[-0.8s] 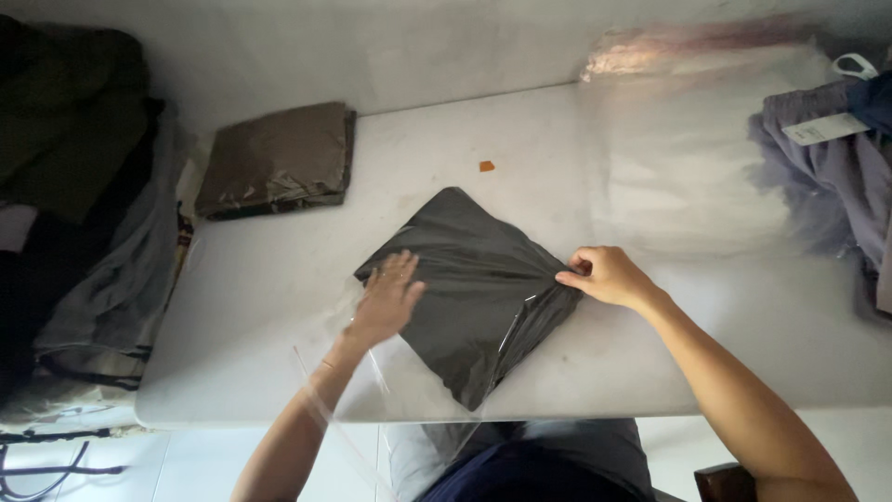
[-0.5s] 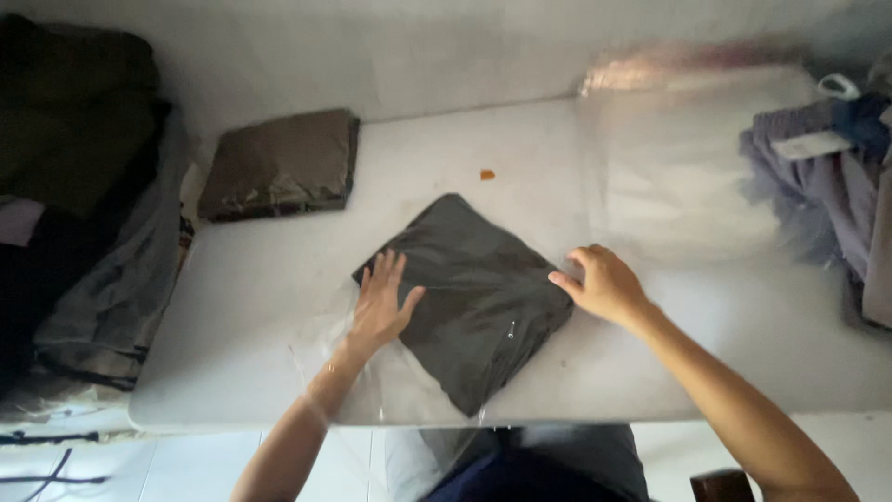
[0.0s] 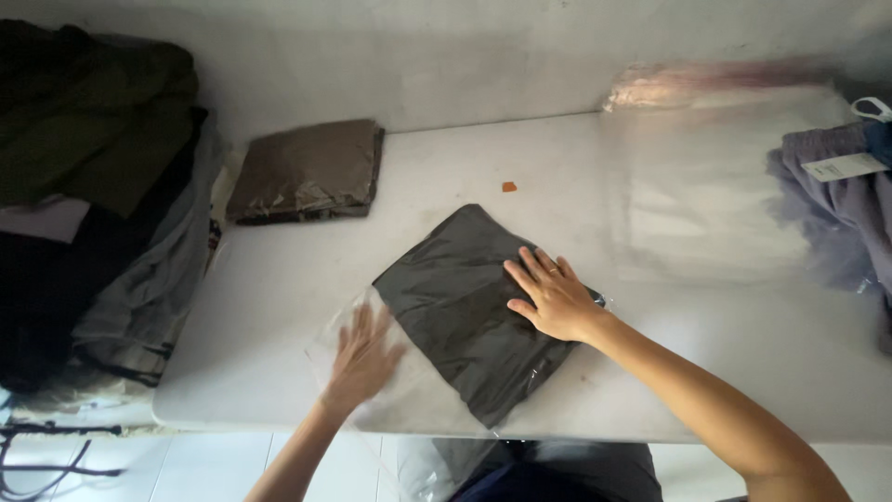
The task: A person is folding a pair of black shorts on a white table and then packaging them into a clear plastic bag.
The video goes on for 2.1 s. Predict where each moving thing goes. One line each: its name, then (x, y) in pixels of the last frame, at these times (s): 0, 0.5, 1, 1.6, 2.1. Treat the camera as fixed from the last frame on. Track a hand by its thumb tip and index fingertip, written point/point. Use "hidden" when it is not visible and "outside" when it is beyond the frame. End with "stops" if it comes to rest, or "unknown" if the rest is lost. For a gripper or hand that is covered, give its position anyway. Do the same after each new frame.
folded black shorts in a clear plastic bag: (482, 312) (482, 312) (468, 302) (511, 329) (511, 330)
left hand: (404, 343)/(388, 304) (367, 286)/(357, 263) (353, 290)/(368, 286) (409, 256)/(391, 243) (490, 299)/(484, 262)
right hand: (511, 305)/(507, 265) (462, 438)/(445, 400) (582, 251)/(555, 247) (580, 233)/(614, 202) (518, 304)/(523, 265)

